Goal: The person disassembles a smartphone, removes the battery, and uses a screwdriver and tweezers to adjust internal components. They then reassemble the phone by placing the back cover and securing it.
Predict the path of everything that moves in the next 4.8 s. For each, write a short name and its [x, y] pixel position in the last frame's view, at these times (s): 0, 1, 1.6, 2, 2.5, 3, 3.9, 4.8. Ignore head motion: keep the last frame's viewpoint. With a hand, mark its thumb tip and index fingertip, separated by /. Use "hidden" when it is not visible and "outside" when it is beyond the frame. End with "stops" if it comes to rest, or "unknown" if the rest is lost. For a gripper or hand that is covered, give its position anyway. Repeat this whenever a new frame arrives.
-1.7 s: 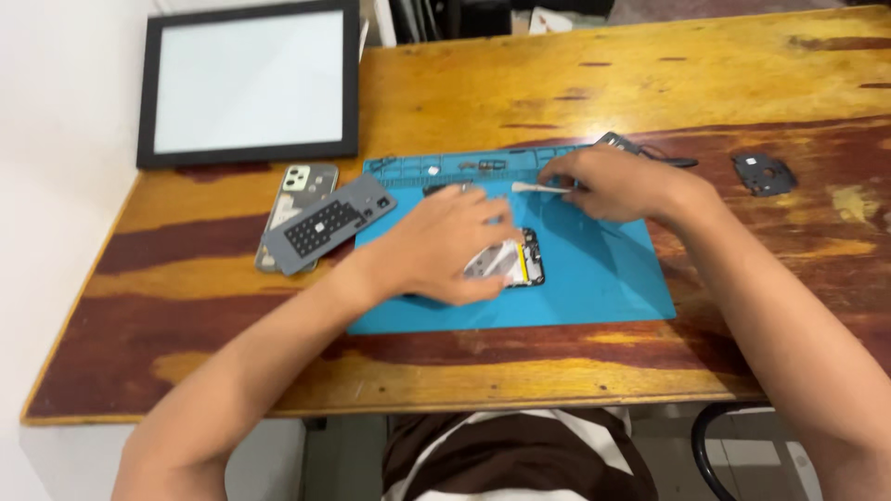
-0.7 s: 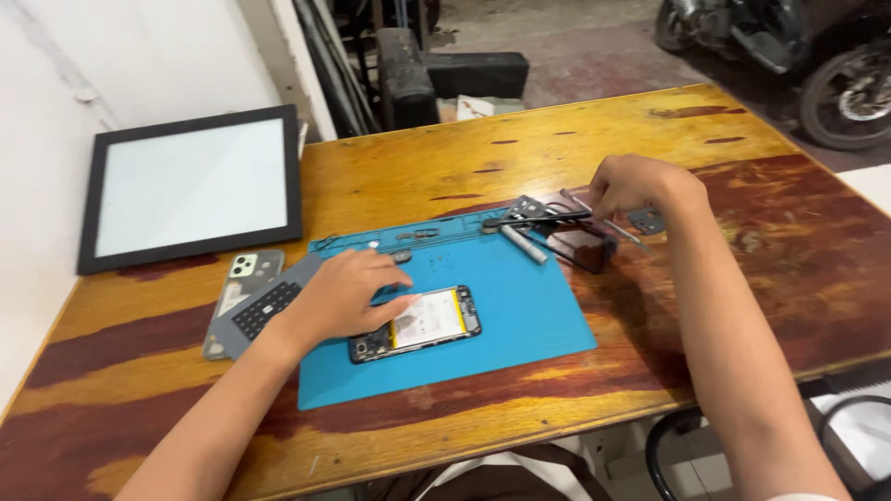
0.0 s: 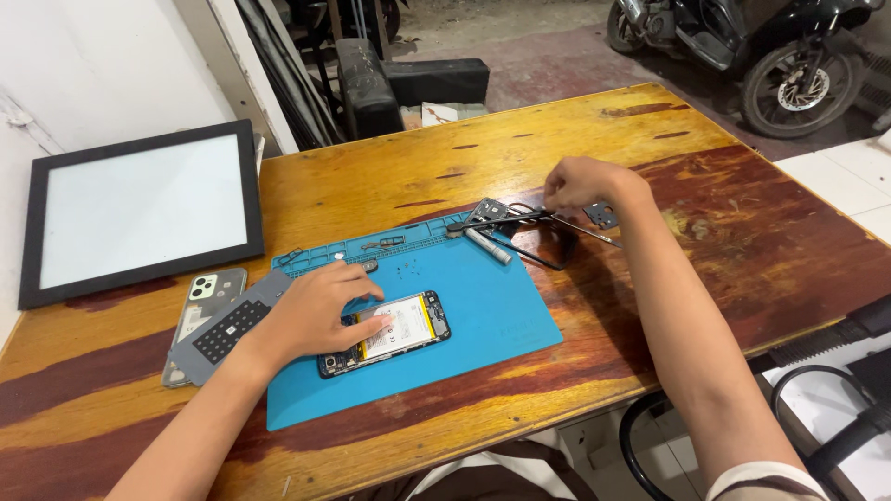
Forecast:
black plastic phone midframe: [512, 230] [515, 180] [394, 281] [405, 302] [399, 308] [384, 324] stops
left hand: [384, 323]/[378, 302] [373, 306]/[368, 289] [372, 346]/[363, 247] [372, 348]/[366, 272] [370, 350]/[367, 271] [340, 375]/[329, 302] [340, 386]/[331, 320] [337, 383]/[328, 319]
right hand: [555, 207]/[555, 210] [525, 150]/[528, 147] [421, 254]/[418, 248] [410, 274]/[406, 268] [406, 288]/[401, 264] [430, 354]/[397, 282] [453, 344]/[424, 285] [457, 344]/[432, 283]

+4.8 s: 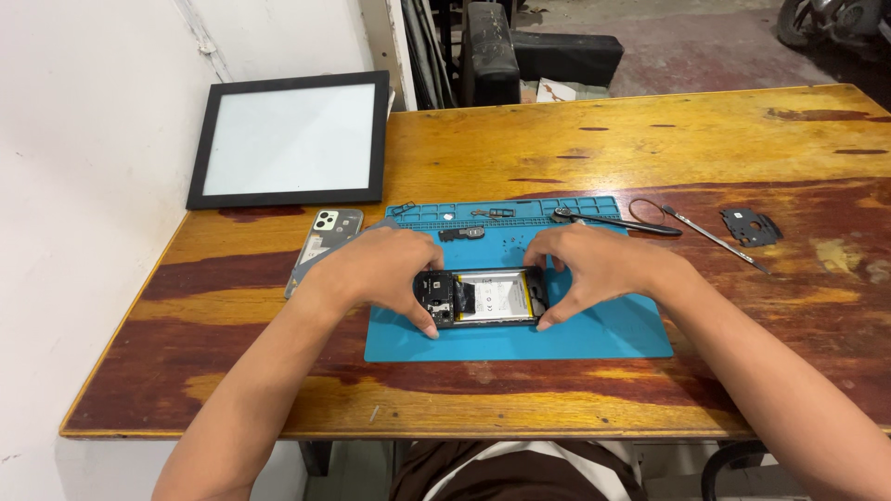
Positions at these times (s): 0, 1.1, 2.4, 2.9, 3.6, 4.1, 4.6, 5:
smartphone body with screen and circuit board: [480, 298] [483, 296] [482, 272] [483, 282] [503, 285] [516, 295] [495, 293] [496, 292]
black plastic phone midframe: [480, 298] [480, 296] [498, 280] hidden hidden hidden hidden hidden
left hand: [426, 338]/[425, 277] [431, 333]/[430, 273] [468, 349]/[501, 230] [479, 370]/[508, 234] [503, 357]/[528, 300] [446, 335]/[505, 287] [439, 328]/[482, 275] [447, 322]/[471, 262]
right hand: [548, 330]/[530, 264] [535, 327]/[499, 271] [477, 305]/[495, 264] [505, 287]/[528, 300] [553, 213]/[564, 208] [610, 225]/[603, 210] [671, 218]/[673, 200] [689, 227]/[693, 214]

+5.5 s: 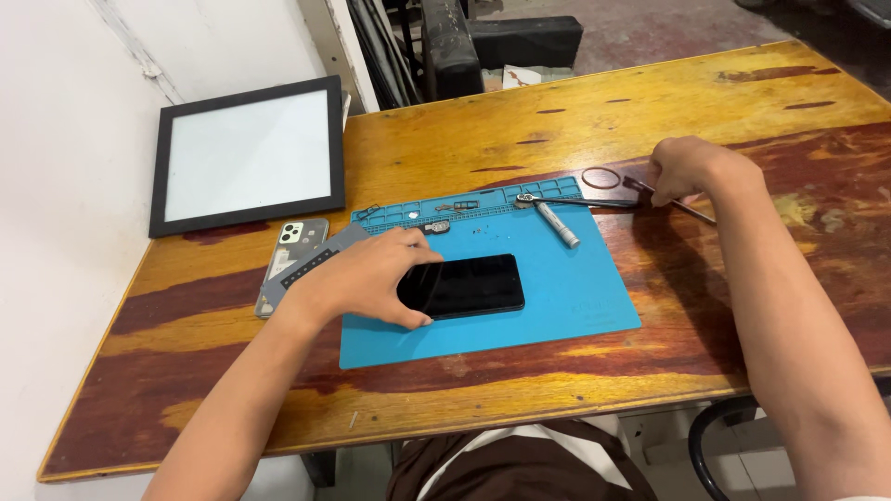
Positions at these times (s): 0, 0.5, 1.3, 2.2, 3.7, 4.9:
smartphone body with screen and circuit board: [461, 287] [457, 288] [459, 282] [456, 279] [452, 247] [448, 238]
thin metal pry tool: [677, 203] [548, 163] [543, 167] hidden hidden hidden
left hand: [421, 324]/[436, 258] [417, 320]/[424, 271] [422, 315]/[431, 262] [422, 309]/[429, 268] [442, 284]/[441, 235] [435, 245]/[431, 234]
right hand: [659, 203]/[657, 190] [546, 172]/[523, 161] [552, 150]/[548, 123] [514, 299]/[482, 264] [514, 236]/[485, 223] [490, 232]/[491, 216]

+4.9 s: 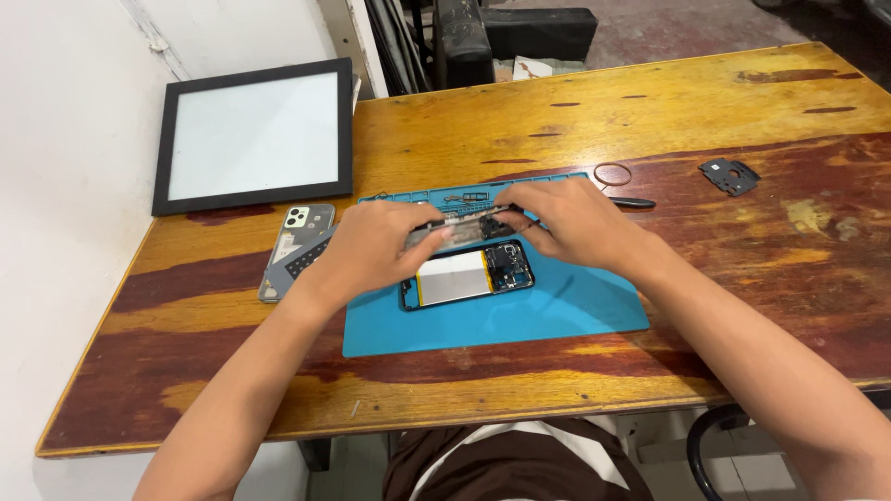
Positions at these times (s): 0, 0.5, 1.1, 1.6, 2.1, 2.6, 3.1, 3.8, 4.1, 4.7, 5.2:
smartphone body with screen and circuit board: [459, 227] [465, 254] [472, 290] [404, 216] [386, 196] [399, 224] [404, 228] [451, 276] [447, 273] [445, 266] [440, 264]
white battery with yellow edges: [452, 277] [452, 277] [452, 277] [452, 277] [446, 284] [459, 266] [495, 209] [465, 280] [453, 283] [455, 282] [446, 281]
left hand: [446, 233]/[441, 222] [456, 238]/[455, 242] [494, 257]/[499, 265] [411, 169]/[424, 178] [372, 150]/[398, 159] [393, 171]/[418, 176] [398, 171]/[437, 189] [428, 200]/[486, 232] [440, 205]/[476, 231] [461, 255]/[473, 223] [454, 263]/[467, 213]
right hand: [502, 222]/[505, 206] [495, 216]/[490, 201] [496, 204]/[479, 219] [474, 284]/[472, 250] [476, 303]/[479, 266] [477, 277]/[476, 263] [514, 186]/[514, 174] [470, 272]/[464, 232] [457, 281]/[476, 234] [454, 275]/[485, 216] [459, 282]/[455, 226]

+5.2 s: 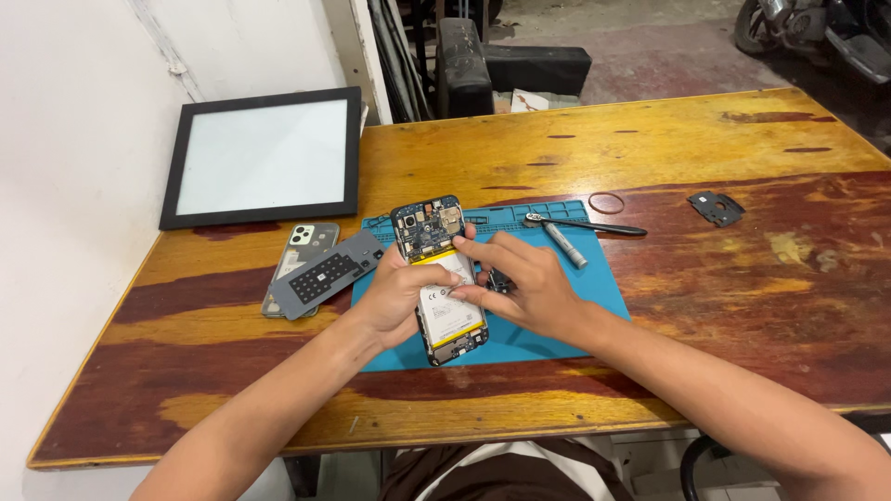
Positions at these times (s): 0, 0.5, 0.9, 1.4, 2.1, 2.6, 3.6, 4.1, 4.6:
smartphone body with screen and circuit board: [440, 281] [442, 283] [441, 284] [439, 279] [443, 282] [443, 281] [438, 283] [430, 265] [431, 261]
left hand: [454, 280]/[467, 233] [457, 286]/[473, 234] [459, 289]/[476, 233] [457, 288]/[475, 230] [461, 288]/[474, 217] [461, 291]/[485, 235] [454, 288]/[478, 232] [444, 261]/[456, 201] [440, 215]/[454, 207]
right hand: [458, 299]/[456, 245] [460, 305]/[461, 247] [461, 300]/[462, 249] [458, 300]/[464, 247] [459, 292]/[471, 247] [456, 299]/[472, 245] [461, 329]/[467, 247] [460, 293]/[481, 258] [461, 279]/[487, 295]

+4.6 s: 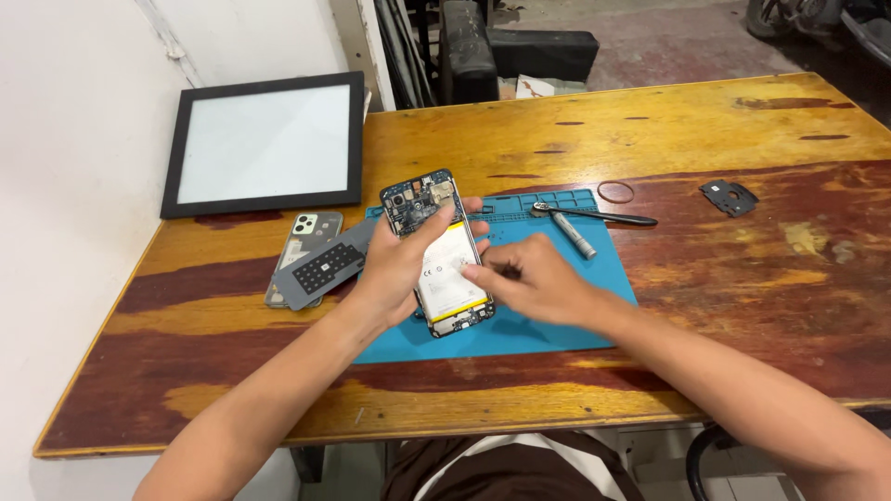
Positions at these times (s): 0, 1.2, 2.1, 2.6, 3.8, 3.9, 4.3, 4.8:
smartphone body with screen and circuit board: [437, 253] [415, 259] [408, 258] [455, 238] [452, 271] [454, 270] [474, 269] [410, 232]
white battery with yellow edges: [447, 273] [412, 277] hidden hidden [443, 292] [446, 291] [469, 288] [402, 252]
thin metal pry tool: hidden [517, 236] [515, 242] [527, 212] [524, 211] [527, 211] [527, 200] [532, 238]
left hand: [447, 206]/[460, 197] [435, 251]/[446, 213] [440, 194]/[423, 189] [477, 216]/[458, 188] [461, 250]/[507, 239] [472, 247]/[520, 238] [497, 220]/[516, 227] [443, 197]/[443, 199]
right hand: [467, 271]/[494, 288] [517, 205]/[510, 224] [510, 215]/[510, 235] [530, 183]/[525, 207] [488, 228]/[493, 217] [493, 227]/[501, 223] [497, 220]/[505, 220] [528, 298]/[513, 226]

